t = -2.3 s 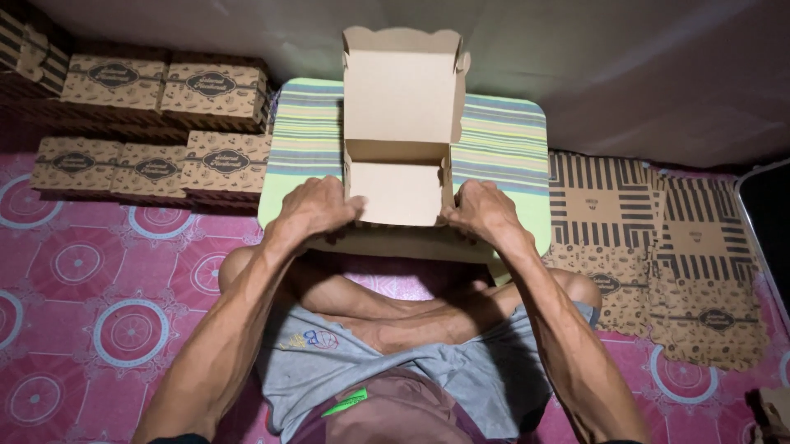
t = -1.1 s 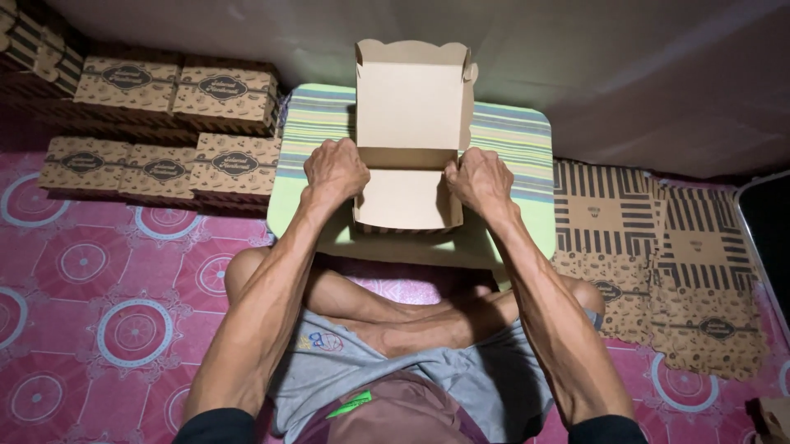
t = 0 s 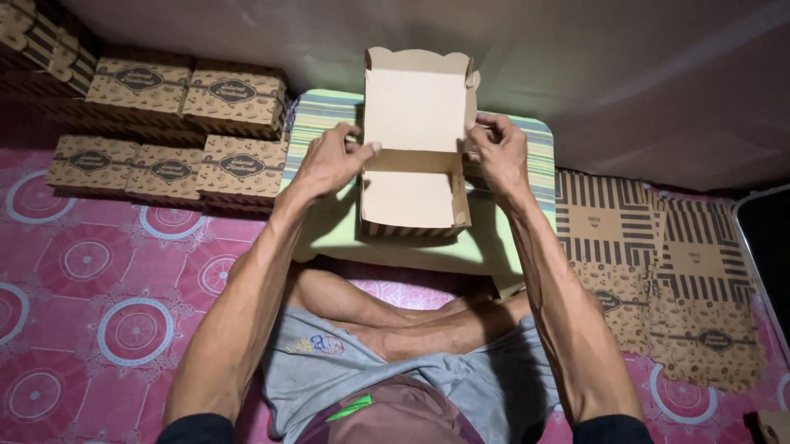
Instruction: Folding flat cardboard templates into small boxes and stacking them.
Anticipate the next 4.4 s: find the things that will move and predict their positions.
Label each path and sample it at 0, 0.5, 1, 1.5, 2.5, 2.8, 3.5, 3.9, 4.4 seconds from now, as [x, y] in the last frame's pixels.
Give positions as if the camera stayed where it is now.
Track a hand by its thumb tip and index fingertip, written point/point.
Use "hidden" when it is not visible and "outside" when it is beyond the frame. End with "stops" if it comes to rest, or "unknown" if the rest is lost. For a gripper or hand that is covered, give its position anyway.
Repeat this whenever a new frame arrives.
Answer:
brown printed cardboard box: [416, 155] [415, 154] [413, 164] [414, 175] [437, 168] [437, 167] [441, 170] stops
left hand: [378, 151]/[362, 140] [361, 117]/[359, 108] [344, 141]/[355, 113] [348, 166]/[364, 134] [405, 206]/[394, 177] [400, 204]/[391, 171] [410, 196]/[400, 183] [386, 190]/[392, 179] [389, 183]/[391, 179]
right hand: [467, 125]/[477, 119] [474, 127]/[473, 118] [481, 154]/[476, 139] [484, 156]/[480, 145] [417, 172]/[418, 163] [417, 174]/[417, 180] [422, 190]/[419, 191] [423, 180]/[419, 175] [425, 183]/[421, 182]

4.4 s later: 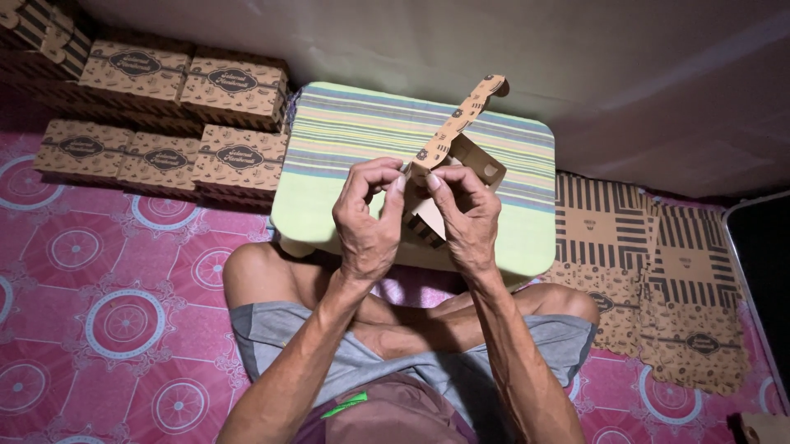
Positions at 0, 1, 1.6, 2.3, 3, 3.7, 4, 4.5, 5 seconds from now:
left hand: [399, 177]/[401, 173] [404, 178]/[403, 180] [408, 182]/[407, 186] [410, 184]/[407, 188] [409, 197]/[412, 191] [411, 196]/[412, 196] stops
right hand: [434, 179]/[430, 178] [427, 183]/[425, 184] [427, 187]/[427, 185] [421, 190]/[422, 189] [429, 199]/[429, 192] [428, 200]/[427, 195] [431, 202]/[428, 197] [435, 207]/[433, 205] [430, 208]/[430, 208]

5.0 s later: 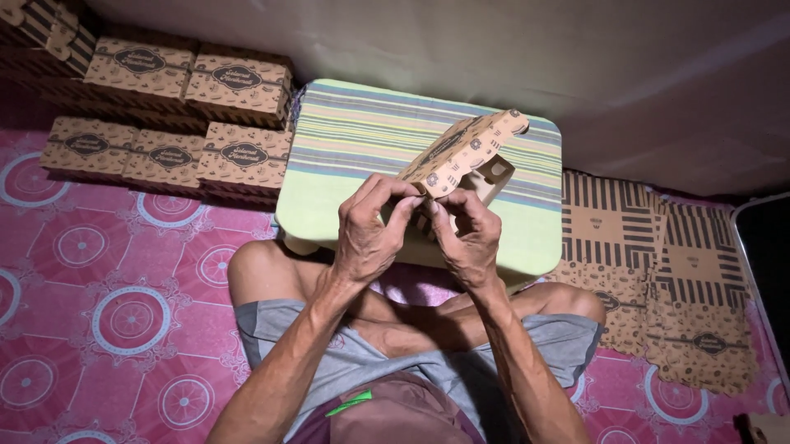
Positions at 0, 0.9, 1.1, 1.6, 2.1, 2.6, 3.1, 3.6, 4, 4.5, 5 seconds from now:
brown printed cardboard box: [460, 171] [462, 171] [462, 171] [460, 170] [458, 171] [459, 179] [459, 182] [456, 176] [452, 170] [467, 200] [470, 203]
left hand: [418, 197]/[417, 195] [414, 199]/[419, 197] [414, 198]/[419, 197] [416, 198]/[420, 198] [418, 207]/[406, 198] [399, 191]/[398, 191] [394, 189]/[397, 198] [397, 187]/[395, 186] [397, 188]/[396, 196] [396, 185]/[398, 192] [401, 181]/[400, 180]
right hand: [436, 205]/[435, 205] [433, 208]/[437, 203] [429, 206]/[431, 202] [438, 203]/[435, 201] [429, 197]/[429, 198] [409, 191]/[412, 194] [410, 186]/[411, 192] [414, 184]/[411, 187] [410, 185]/[411, 181] [416, 184]/[415, 184] [418, 182]/[420, 182]

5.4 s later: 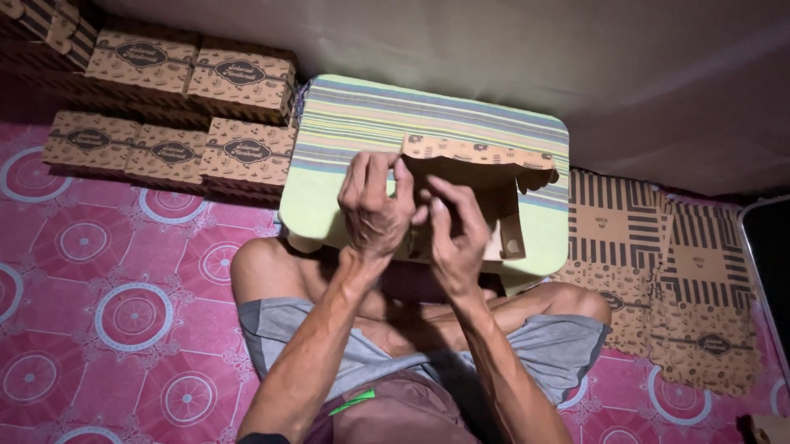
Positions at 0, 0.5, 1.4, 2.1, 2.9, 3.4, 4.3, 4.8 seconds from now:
brown printed cardboard box: [468, 195] [440, 190] [417, 178] [411, 176] stops
left hand: [395, 157]/[396, 159] [376, 129]/[381, 130] [371, 102]/[381, 89] [466, 193]/[465, 192] [457, 196]/[456, 201] [456, 200]/[454, 203] [444, 196]/[447, 188] [466, 195]/[456, 194]
right hand: [438, 199]/[432, 182] [505, 203]/[549, 166] [479, 203]/[503, 174] [482, 201]/[489, 199] [473, 203]/[475, 199] [467, 205]/[473, 200] [465, 206]/[472, 200] [479, 209]/[482, 202]

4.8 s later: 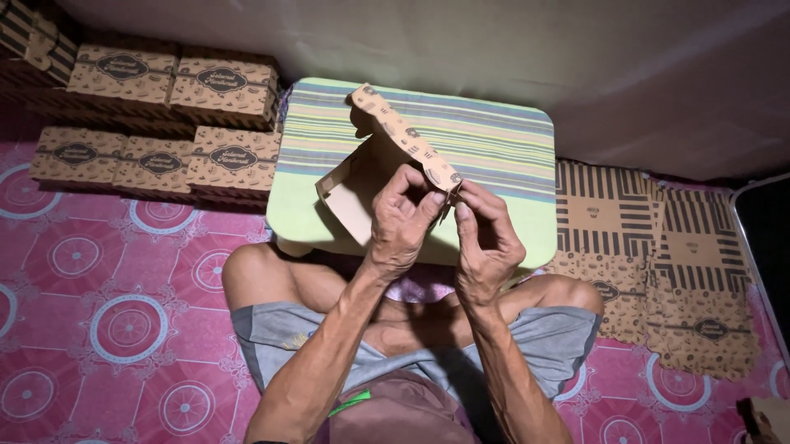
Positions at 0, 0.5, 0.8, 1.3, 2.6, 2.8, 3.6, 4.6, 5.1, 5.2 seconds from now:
brown printed cardboard box: [388, 174] [390, 175] [391, 174] [386, 177] [395, 175] [400, 174] [409, 177] [422, 206] [419, 206] [417, 213]
left hand: [447, 193]/[438, 192] [444, 191]/[446, 189] [444, 192]/[444, 183] [448, 201]/[441, 209] [455, 206]/[452, 200] [384, 169]/[391, 166] [353, 206]/[341, 188] [357, 185]/[374, 136] [357, 234]/[373, 202] [357, 241]/[369, 208]
right hand: [461, 206]/[463, 198] [461, 208]/[465, 203] [458, 207]/[465, 202] [457, 216]/[454, 203] [465, 197]/[469, 182] [454, 211]/[486, 175] [470, 195]/[464, 165] [482, 193]/[475, 174] [481, 243]/[481, 195] [472, 260]/[481, 209]

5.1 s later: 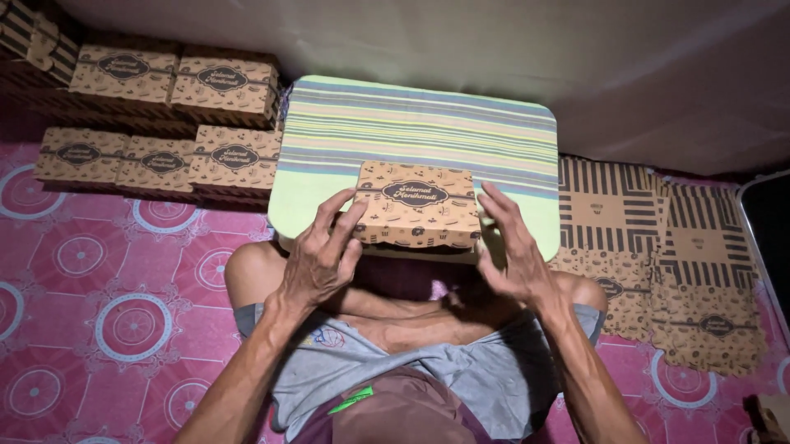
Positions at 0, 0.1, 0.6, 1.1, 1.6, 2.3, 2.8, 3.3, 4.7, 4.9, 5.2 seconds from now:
left hand: [354, 236]/[369, 203] [354, 242]/[365, 209] [363, 253]/[369, 219] [361, 252]/[366, 224] [360, 252]/[375, 230] [367, 249]/[379, 231] [388, 249]/[378, 226] [390, 240]/[388, 213] [360, 217]/[345, 243] [361, 214]/[349, 243] [374, 225]/[359, 221]
right hand: [479, 243]/[478, 194] [471, 260]/[478, 208] [466, 249]/[473, 212] [466, 245]/[466, 221] [476, 234]/[479, 212] [466, 229]/[469, 232] [426, 245]/[426, 214] [431, 251]/[415, 220] [465, 206]/[470, 228] [464, 205]/[467, 232] [452, 224]/[458, 225]

